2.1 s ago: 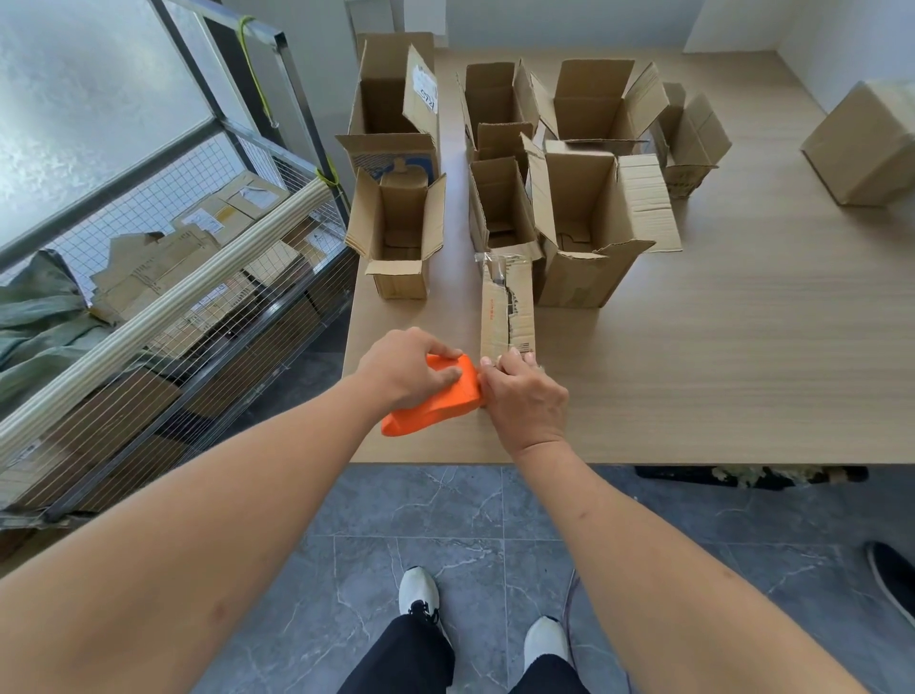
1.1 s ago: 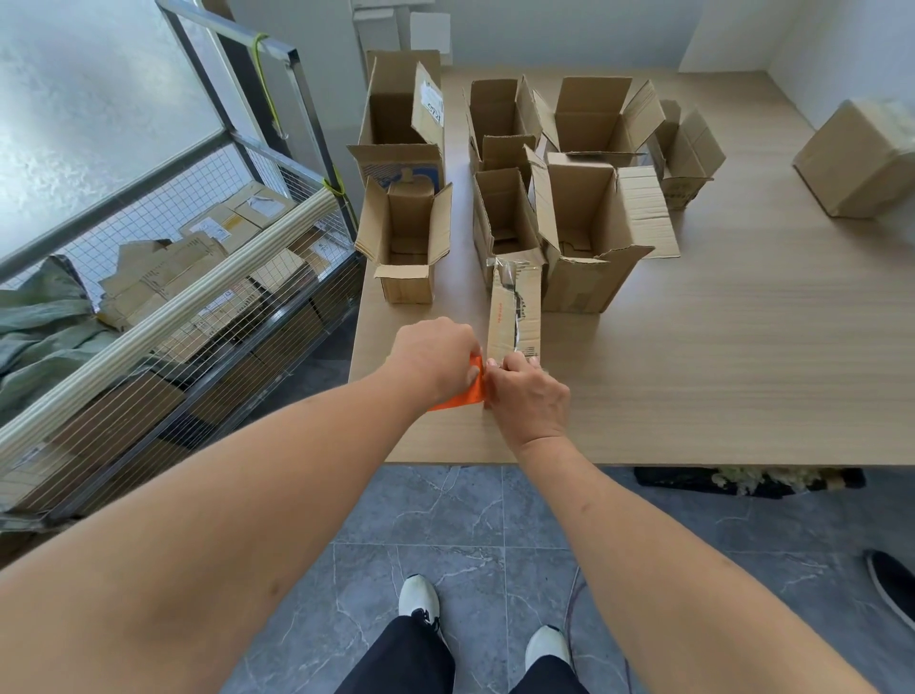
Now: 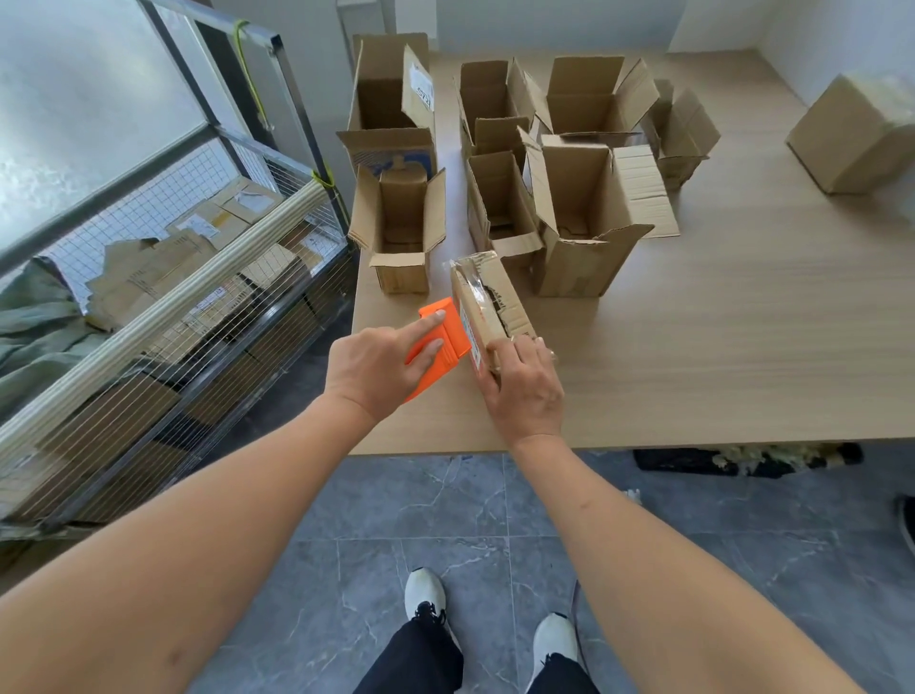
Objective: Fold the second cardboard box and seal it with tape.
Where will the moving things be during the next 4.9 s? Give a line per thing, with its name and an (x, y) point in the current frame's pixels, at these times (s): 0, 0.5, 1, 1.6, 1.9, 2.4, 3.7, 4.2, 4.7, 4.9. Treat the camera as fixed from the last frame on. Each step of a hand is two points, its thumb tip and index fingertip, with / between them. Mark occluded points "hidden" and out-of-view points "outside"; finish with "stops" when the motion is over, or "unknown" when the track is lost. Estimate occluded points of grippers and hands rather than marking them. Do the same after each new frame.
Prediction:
orange tape dispenser: (430, 348) (431, 345) (417, 368) (447, 368) (438, 374) stops
narrow cardboard box with red print: (490, 312) (492, 321) (494, 319) (503, 315) (515, 311) (539, 324) (598, 359) (620, 340) (618, 337) (620, 330)
left hand: (435, 341)/(436, 313) (434, 338)/(435, 305) (419, 385)/(405, 325) (448, 370)/(430, 327) (510, 369)/(507, 332) (528, 390)/(539, 371) (551, 342)/(567, 295) (579, 377)/(580, 345) (570, 365)/(578, 347) (584, 381)/(577, 351)
right hand: (490, 371)/(499, 360) (500, 387)/(525, 349) (502, 379)/(519, 351) (530, 379)/(532, 347) (539, 370)/(533, 354) (573, 373)/(576, 380) (649, 402)/(632, 335) (655, 377)/(639, 307) (611, 372)/(622, 308) (613, 369)/(623, 325)

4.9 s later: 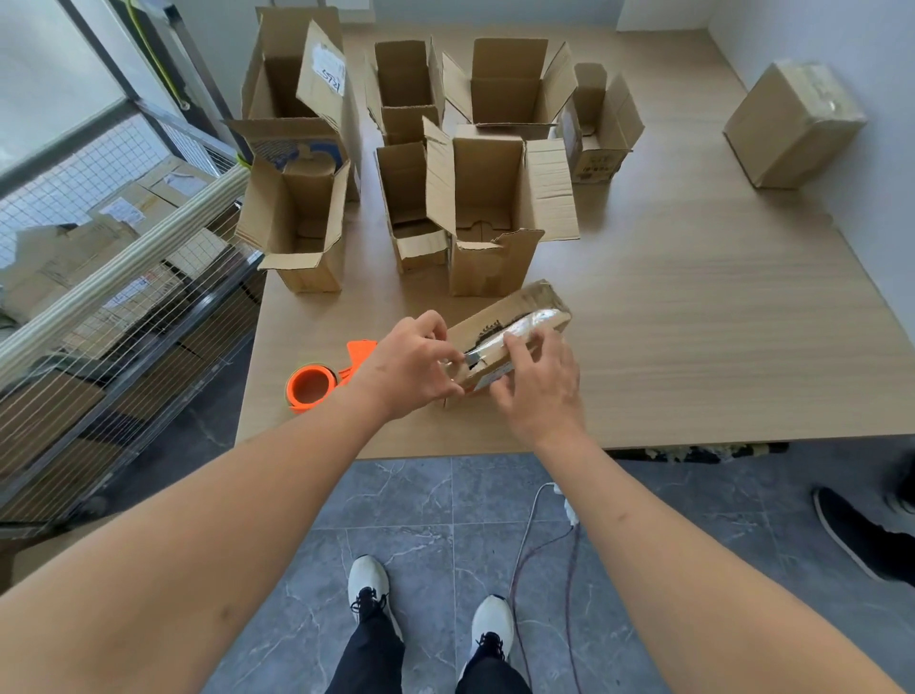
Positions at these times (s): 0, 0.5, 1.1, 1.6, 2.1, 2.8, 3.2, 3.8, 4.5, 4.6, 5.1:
narrow cardboard box with red print: (503, 341) (483, 350) (480, 348) (491, 348) (532, 352) (772, 329) (841, 321) (846, 266) (750, 198) (739, 186) (707, 158)
left hand: (461, 394)/(458, 363) (448, 409)/(461, 386) (414, 384)/(445, 339) (401, 347)/(410, 304) (441, 310)/(457, 260) (821, 305)/(802, 248) outside/(908, 239) outside (835, 137)/(805, 121) (808, 132)/(780, 119) (753, 126)/(730, 119)
right hand: (499, 380)/(512, 334) (462, 413)/(502, 334) (440, 385)/(492, 340) (437, 382)/(479, 322) (482, 359)/(536, 308) (872, 359)/outside outside outside (843, 151)/(850, 133) (818, 137)/(828, 124) (757, 115)/(772, 110)

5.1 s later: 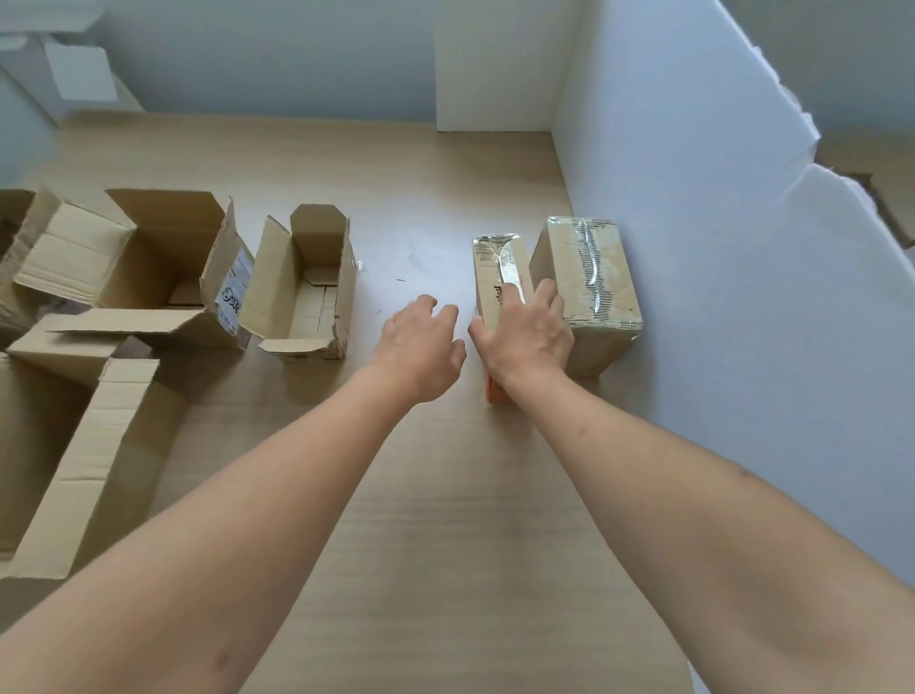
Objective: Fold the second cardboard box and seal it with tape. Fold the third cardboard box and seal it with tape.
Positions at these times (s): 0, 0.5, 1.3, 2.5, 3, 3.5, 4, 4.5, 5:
narrow cardboard box with red print: (505, 312) (518, 297) (508, 303) stops
left hand: (459, 339)/(445, 318) (444, 343)/(433, 322) (260, 638)/(247, 538) outside outside outside outside outside outside
right hand: (480, 315)/(511, 302) (492, 302)/(528, 286) (295, 635)/(331, 540) outside outside outside outside outside outside

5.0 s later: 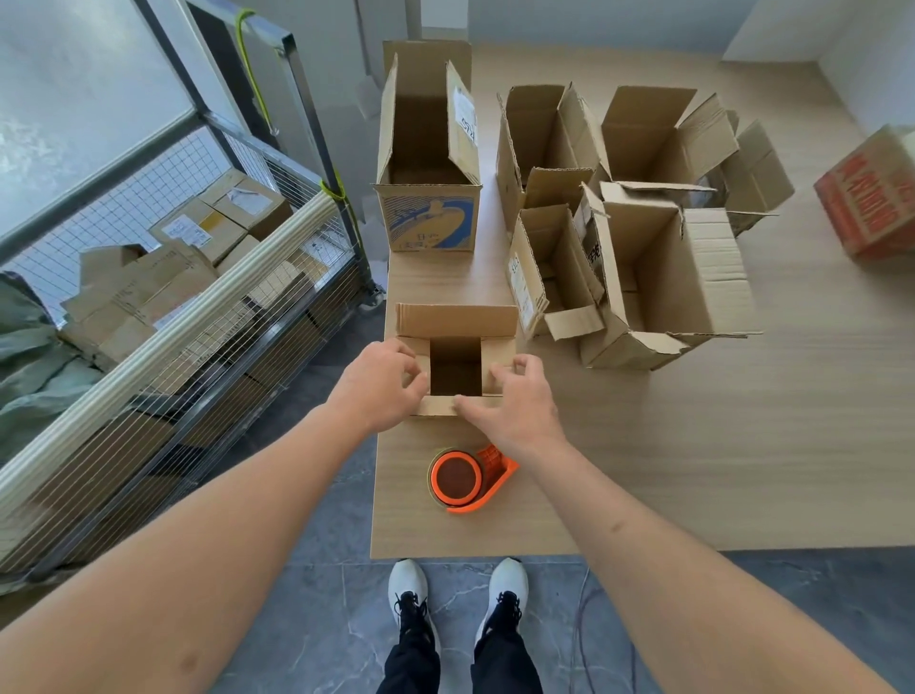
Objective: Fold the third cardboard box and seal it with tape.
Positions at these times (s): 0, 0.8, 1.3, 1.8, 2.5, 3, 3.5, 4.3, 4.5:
orange tape dispenser: (475, 477) (475, 477) (475, 477) (481, 464) (441, 422) (454, 369) (471, 374) (473, 384) (455, 358)
small plain cardboard box: (456, 362) (462, 374) (476, 371) (479, 371) (477, 371) (478, 377) (487, 372) (484, 378) (476, 379)
left hand: (425, 373)/(420, 379) (434, 381)/(420, 347) (454, 390)/(448, 361) (512, 500)/(483, 462) (412, 470)/(453, 434) (419, 394)/(460, 364) (426, 378)/(471, 346) (427, 384)/(478, 358) (406, 370)/(453, 338)
right hand: (454, 399)/(493, 373) (487, 382)/(518, 311) (501, 383)/(499, 347) (499, 387)/(503, 346) (523, 386)/(501, 353) (526, 380)/(503, 355) (548, 366)/(513, 337) (501, 331)/(493, 330) (531, 350)/(523, 354)

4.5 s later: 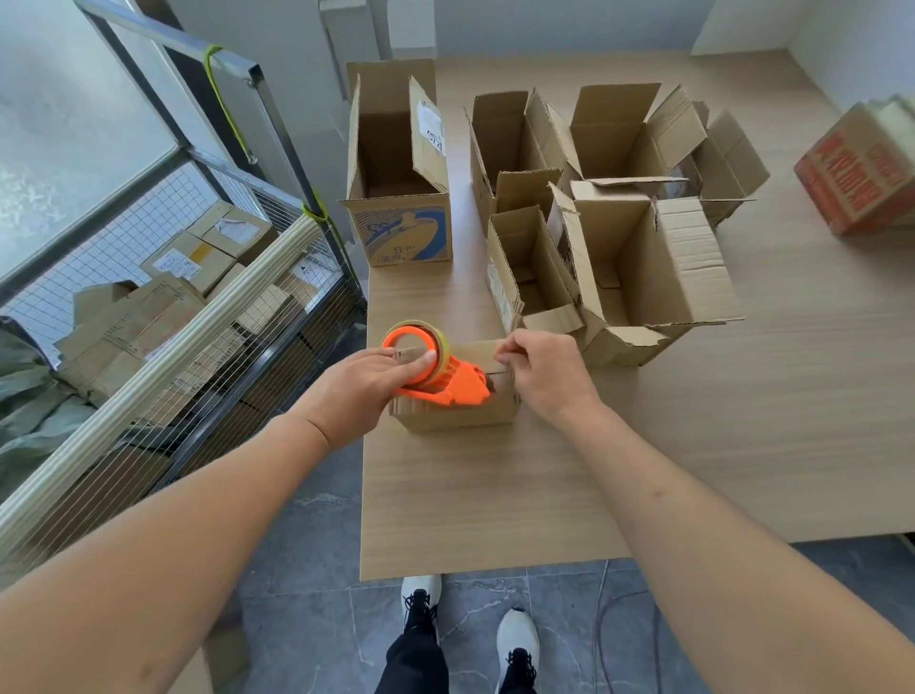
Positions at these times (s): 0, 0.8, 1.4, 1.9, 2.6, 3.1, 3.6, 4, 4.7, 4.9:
orange tape dispenser: (436, 368) (440, 389) (448, 376) (454, 376) (445, 375) (444, 375) (445, 380) (438, 381) (343, 383) (343, 386)
left hand: (382, 382)/(427, 346) (433, 393)/(454, 344) (443, 374)/(472, 335) (463, 366)/(491, 334) (452, 362)/(471, 332) (454, 366)/(473, 336) (454, 367)/(472, 336) (453, 370)/(471, 339) (348, 367)/(366, 340) (344, 373)/(362, 343)
right hand: (508, 353)/(500, 358) (514, 375)/(513, 382) (533, 364)/(525, 368) (539, 372)/(528, 373) (545, 374)/(539, 371) (526, 373)/(538, 362) (501, 366)/(520, 362) (506, 370)/(513, 371) (509, 368)/(520, 364) (509, 370)/(513, 376)

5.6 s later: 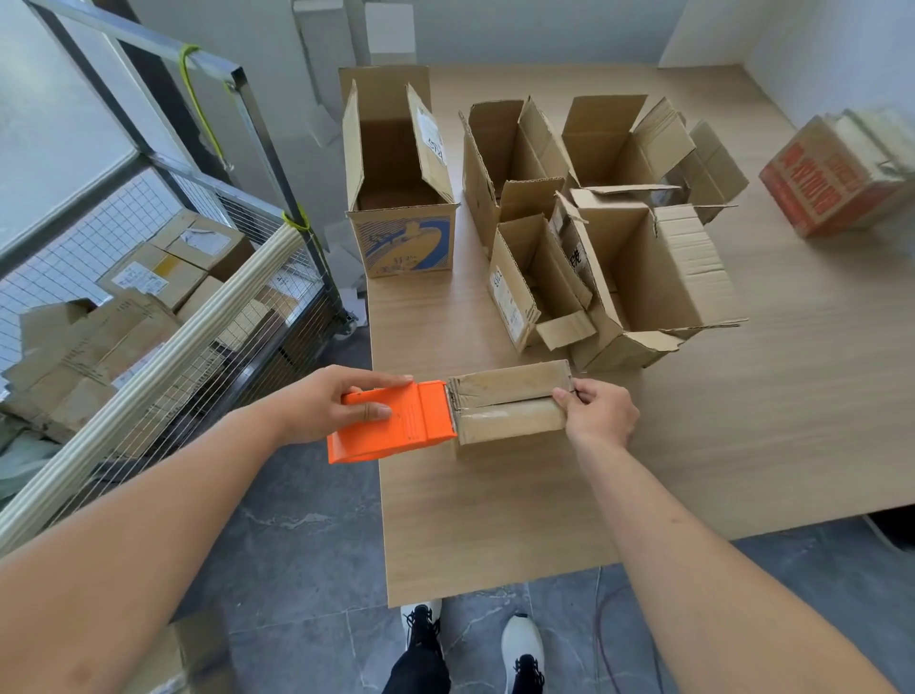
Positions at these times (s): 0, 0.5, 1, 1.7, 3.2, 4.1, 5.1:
orange tape dispenser: (390, 421) (389, 420) (386, 421) (391, 428) (395, 432) (380, 407) (416, 376)
small plain cardboard box: (512, 405) (510, 405) (512, 406) (517, 401) (518, 400) (519, 398) (534, 432)
left hand: (391, 408)/(410, 375) (388, 412)/(407, 376) (384, 412)/(403, 377) (392, 415)/(409, 382) (414, 411)/(422, 383) (373, 405)/(380, 374) (391, 411)/(420, 392)
right hand: (557, 390)/(574, 381) (556, 390)/(573, 381) (559, 390)/(574, 382) (466, 400)/(514, 359) (451, 412)/(507, 361) (453, 410)/(510, 359) (516, 442)/(501, 396)

